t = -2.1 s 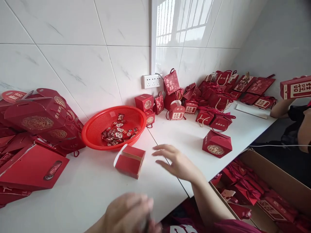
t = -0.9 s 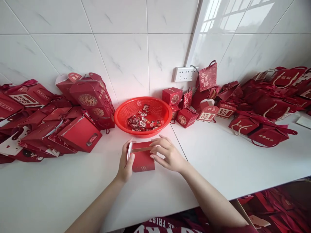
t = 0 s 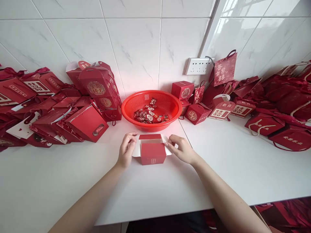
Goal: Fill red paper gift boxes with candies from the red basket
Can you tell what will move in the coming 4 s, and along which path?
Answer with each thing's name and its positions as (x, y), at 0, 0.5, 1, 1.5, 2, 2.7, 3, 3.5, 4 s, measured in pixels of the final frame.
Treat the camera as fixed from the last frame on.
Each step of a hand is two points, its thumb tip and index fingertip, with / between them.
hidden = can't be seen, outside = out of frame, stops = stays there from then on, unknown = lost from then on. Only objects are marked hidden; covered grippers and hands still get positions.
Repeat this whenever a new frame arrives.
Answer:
red gift box with double-happiness label: (152, 150) (153, 149) (157, 154) (157, 153) (158, 157) (158, 152) (157, 149) (156, 152) (155, 148)
left hand: (134, 141)/(135, 143) (142, 144)/(142, 132) (142, 157)/(147, 156) (143, 155)/(149, 139) (146, 155)/(150, 136) (151, 168)/(149, 136) (153, 169)/(144, 132) (154, 174)/(146, 134) (152, 166)/(142, 132)
right hand: (166, 142)/(173, 148) (165, 140)/(166, 152) (167, 148)/(175, 153) (165, 149)/(170, 152) (165, 180)/(157, 137) (162, 170)/(159, 135) (160, 167)/(162, 128) (159, 173)/(162, 132) (158, 165)/(159, 133)

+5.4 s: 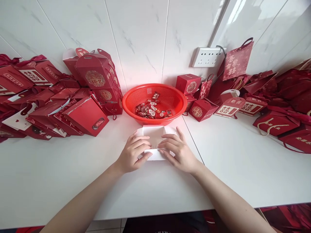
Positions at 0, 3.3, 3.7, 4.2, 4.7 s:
left hand: (149, 153)/(152, 152) (150, 162)/(154, 145) (151, 162)/(155, 142) (149, 164)/(153, 140) (148, 164)/(152, 138)
right hand: (162, 151)/(159, 150) (155, 127)/(148, 127) (146, 109)/(144, 112) (142, 107)/(143, 106) (141, 122)/(134, 123)

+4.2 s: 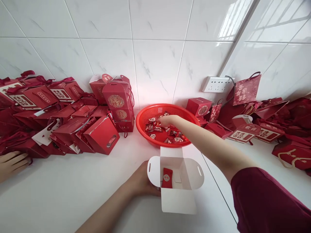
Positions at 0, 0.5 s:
right hand: (156, 126)/(157, 124) (157, 143)/(149, 142)

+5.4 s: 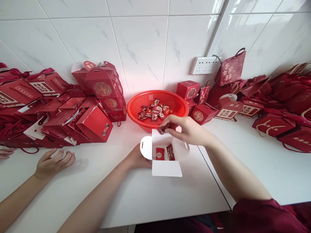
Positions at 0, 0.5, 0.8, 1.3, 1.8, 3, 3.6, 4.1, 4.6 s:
red gift box with double-happiness label: (164, 151) (167, 153) (169, 159) (166, 154) (166, 156) (168, 157) (165, 159) (52, 108) hidden
small red wrapped candy: (165, 127) (170, 159) (170, 159) hidden hidden hidden hidden hidden hidden
left hand: (160, 165)/(162, 143) (167, 172)/(168, 140) unknown
right hand: (168, 129)/(163, 127) (189, 136)/(182, 130) (195, 167)/(181, 134) (176, 161)/(183, 130) (177, 153)/(170, 149) (174, 152)/(165, 149) (175, 154)/(169, 144) (178, 155)/(176, 141) (176, 153)/(173, 141)

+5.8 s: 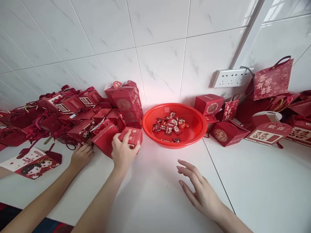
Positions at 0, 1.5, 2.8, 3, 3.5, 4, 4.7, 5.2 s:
red gift box with double-happiness label: (131, 138) (132, 130) stops
red gift box with round gold emblem: (229, 132) (225, 130) (179, 177) (176, 179) (171, 178) (167, 173) (171, 172) (172, 188)
left hand: (136, 141)/(129, 131) (172, 181)/(180, 167) (167, 184)/(171, 177) (169, 184)/(174, 176) (161, 172)/(168, 170) (155, 157)/(157, 149) (158, 161)/(159, 148) (163, 164)/(173, 167)
right hand: (185, 182)/(177, 170) (222, 124)/(230, 116) (180, 179)/(183, 169) (177, 187)/(177, 173) (176, 210)/(170, 197) (177, 193)/(171, 181) (184, 180)/(182, 160) (182, 177)/(194, 191)

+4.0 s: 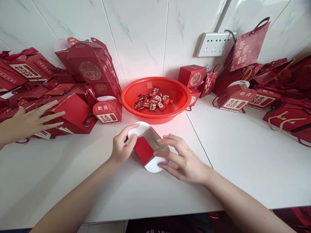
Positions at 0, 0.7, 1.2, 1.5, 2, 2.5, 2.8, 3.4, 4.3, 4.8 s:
red gift box with round gold emblem: (151, 148) (155, 146) (157, 161) (158, 162) (156, 162) (162, 147) (163, 149) (160, 150) (156, 140) (156, 144)
left hand: (136, 135)/(138, 125) (140, 137)/(141, 124) (147, 140)/(157, 142) (145, 146)/(157, 141) (148, 165)/(155, 156) (146, 146)/(152, 129) (152, 161)/(151, 128) (156, 169)/(152, 136) (150, 156)/(145, 125) (149, 163)/(147, 130)
right hand: (162, 164)/(156, 155) (169, 151)/(166, 132) (167, 148)/(180, 159) (169, 151)/(183, 160) (169, 153)/(183, 163) (177, 142)/(189, 152) (174, 139)/(186, 149) (170, 148)/(167, 133) (168, 105)/(164, 97) (157, 100)/(158, 98)

